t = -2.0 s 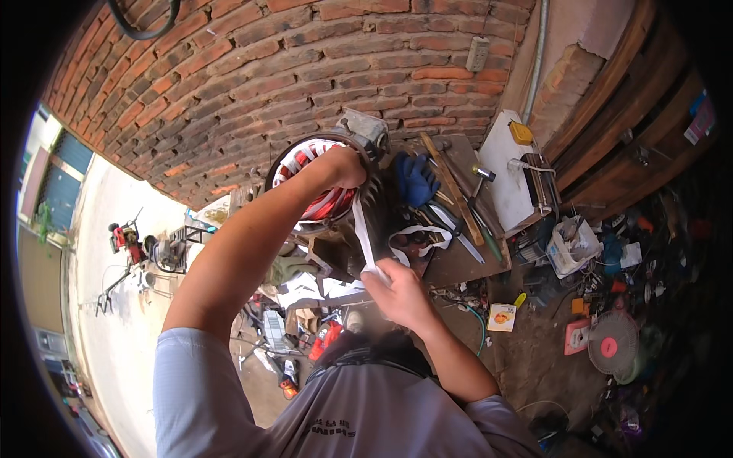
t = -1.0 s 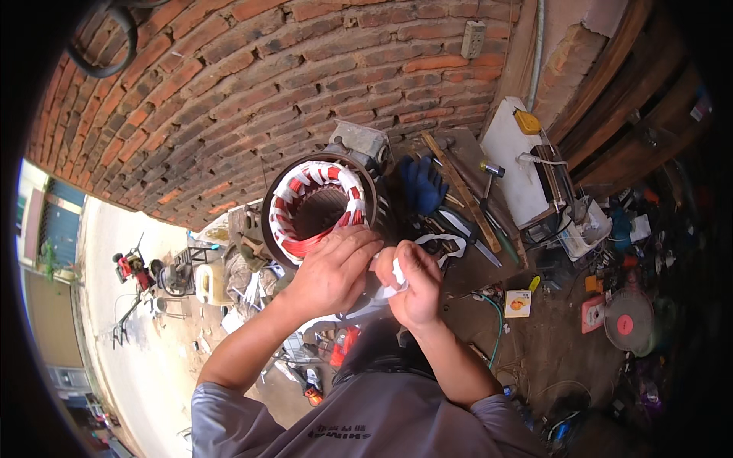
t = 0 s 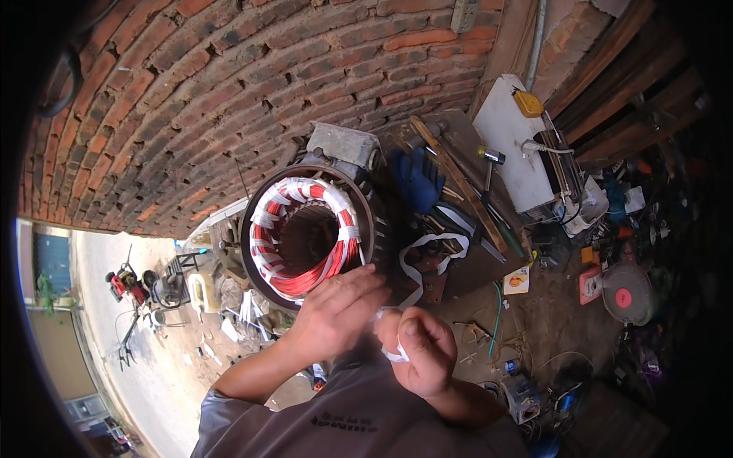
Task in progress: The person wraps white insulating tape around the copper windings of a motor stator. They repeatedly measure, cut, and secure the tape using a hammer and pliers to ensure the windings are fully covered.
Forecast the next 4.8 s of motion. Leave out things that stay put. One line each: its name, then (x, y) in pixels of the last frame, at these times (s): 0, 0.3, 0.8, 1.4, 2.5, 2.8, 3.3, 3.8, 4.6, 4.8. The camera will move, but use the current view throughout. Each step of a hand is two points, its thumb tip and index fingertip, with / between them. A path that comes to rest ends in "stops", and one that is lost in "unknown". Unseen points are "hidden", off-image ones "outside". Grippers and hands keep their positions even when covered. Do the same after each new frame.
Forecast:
white cloth tape strip: (399, 309) (392, 313) (396, 308) (390, 306) (406, 317) (413, 249) (374, 169) (365, 154) (436, 216) (464, 243)
left hand: (371, 315)/(382, 290) (369, 305)/(372, 288) (362, 304)/(367, 293) (363, 308)/(362, 302) (377, 309)/(380, 285) (355, 252)/(356, 232) (355, 250)/(350, 235) (353, 249)/(348, 235) (351, 249)/(347, 233) (382, 305)/(375, 280)
right hand: (408, 325)/(403, 349) (404, 326)/(398, 350) (392, 324)/(391, 348) (389, 331)/(388, 352) (428, 303)/(423, 330) (435, 207)/(448, 256) (326, 104)/(347, 129) (323, 94)/(345, 108) (486, 214)/(489, 204) (528, 258)/(525, 251)

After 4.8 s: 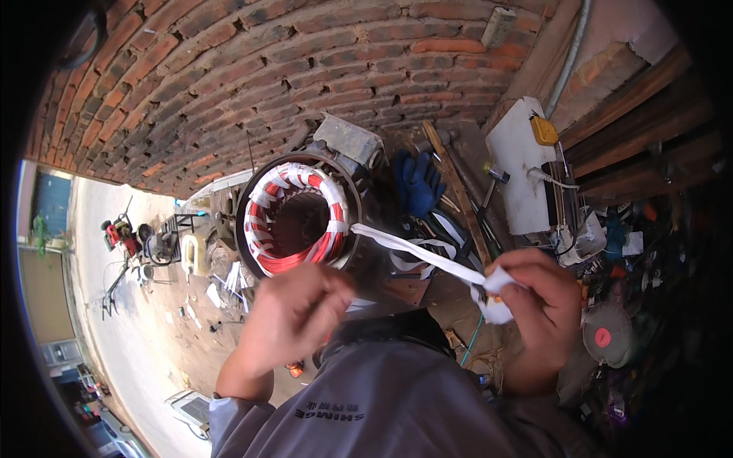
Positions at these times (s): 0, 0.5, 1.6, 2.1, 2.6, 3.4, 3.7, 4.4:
white cloth tape strip: (441, 261) (451, 307) (546, 301) (485, 193) (380, 245) (400, 223) (380, 241) (385, 216)
left hand: (354, 304)/(352, 279) (401, 256)/(438, 253) outside (294, 406)/(294, 406) (399, 360)/(389, 348) (329, 344)/(319, 321) (333, 338)/(323, 320) (329, 250)/(325, 252)
right hand: (500, 288)/(499, 281) (528, 414)/(534, 400) (625, 59)/(602, 36) (564, 100)/(560, 109) (429, 345)/(409, 324) (404, 215)/(401, 208) (384, 230)/(382, 226) (383, 268)/(363, 253)

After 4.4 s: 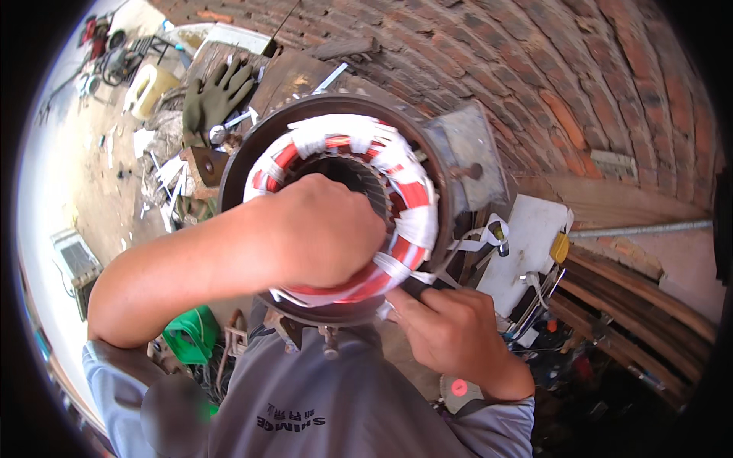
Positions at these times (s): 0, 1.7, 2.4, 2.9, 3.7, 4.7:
white cloth tape strip: (441, 269) (588, 347) (548, 386) (462, 388) (436, 378) (451, 343)
right hand: (401, 318)/(391, 291) (505, 283)/(508, 260) (587, 446)/(576, 450) outside outside (515, 423)/(509, 420)

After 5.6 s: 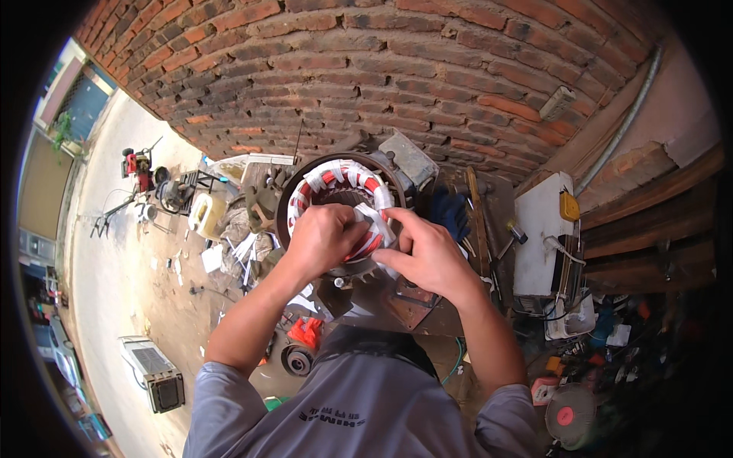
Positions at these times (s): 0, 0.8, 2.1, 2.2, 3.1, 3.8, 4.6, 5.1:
white cloth tape strip: (376, 227) (392, 272) (437, 263) stops
small yellow-faced mallet: (507, 245) (507, 245) (507, 245) (507, 245) (507, 245) (507, 245) (518, 256) (513, 249)
left hand: (362, 226)/(348, 230) (375, 304)/(374, 285) (332, 300)/(337, 275) (331, 301)/(337, 277) (317, 317)/(327, 294) (322, 274)/(321, 260) (322, 260)/(319, 248) (473, 288)/(476, 256)
right hand: (382, 253)/(390, 227) (393, 262)/(394, 273) (371, 276)/(361, 266) (369, 277)/(360, 267) (364, 281)/(356, 267) (501, 263)/(502, 257) (488, 228)/(495, 228) (481, 247)/(481, 238)

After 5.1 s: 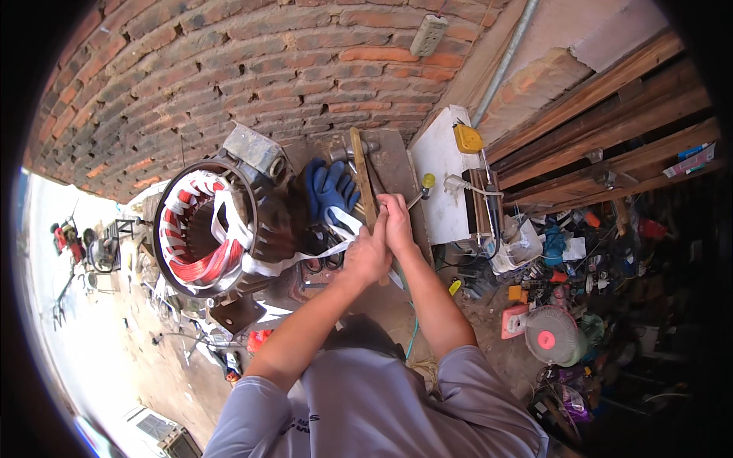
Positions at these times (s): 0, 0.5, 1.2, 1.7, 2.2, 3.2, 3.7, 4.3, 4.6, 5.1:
small yellow-faced mallet: (415, 199) (335, 195) (344, 200) stops
long steel scissors: hidden hidden hidden (406, 219) (340, 184) (270, 199) (270, 200) (270, 213) (269, 223) (251, 247)
left hand: (383, 253)/(376, 219) (342, 251)/(331, 232) (356, 278)/(339, 254) (228, 336)/(224, 322) (213, 294)/(200, 284) (224, 295)/(213, 290) unknown
right hand: (380, 207)/(377, 197) (384, 216)/(392, 206) (361, 197)/(373, 191) (402, 237)/(403, 235) (350, 239)/(332, 229) (300, 150)/(262, 171) (299, 144)/(258, 173) (299, 169)/(264, 185) (304, 184)/(264, 195) (301, 219)/(254, 227)

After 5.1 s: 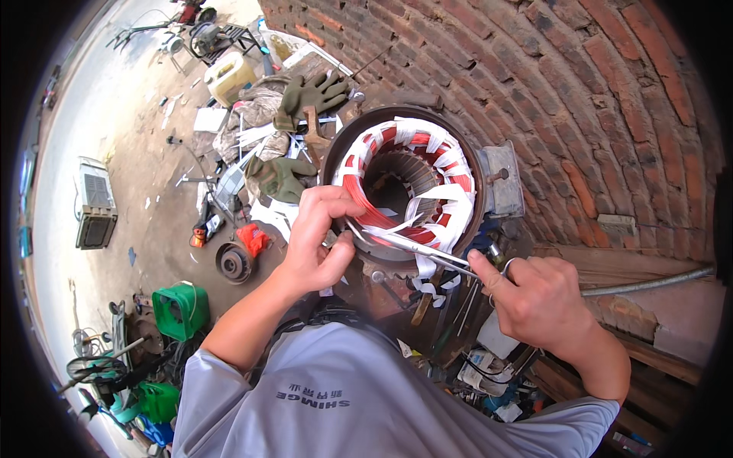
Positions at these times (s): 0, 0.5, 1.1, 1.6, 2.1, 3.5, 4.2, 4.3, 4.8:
long steel scissors: (444, 258) (437, 261) (497, 228) (511, 230) (496, 240) (490, 225) (484, 235) (484, 234) (477, 253)
left hand: (341, 239)/(356, 212) (359, 233)/(368, 219) (228, 253)/(229, 251) (293, 270)/(288, 255) (411, 254)/(424, 239) (398, 258)/(409, 247) (393, 261)/(393, 246) (391, 262)/(388, 246) (389, 265)/(380, 248)
right hand: (502, 289)/(476, 258) (490, 297)/(460, 260) (564, 259)/(549, 225) (562, 240)/(542, 212) (545, 255)/(531, 227) (542, 221)/(522, 205) (551, 232)/(525, 214) (551, 235)/(524, 215) (542, 269)/(522, 237)

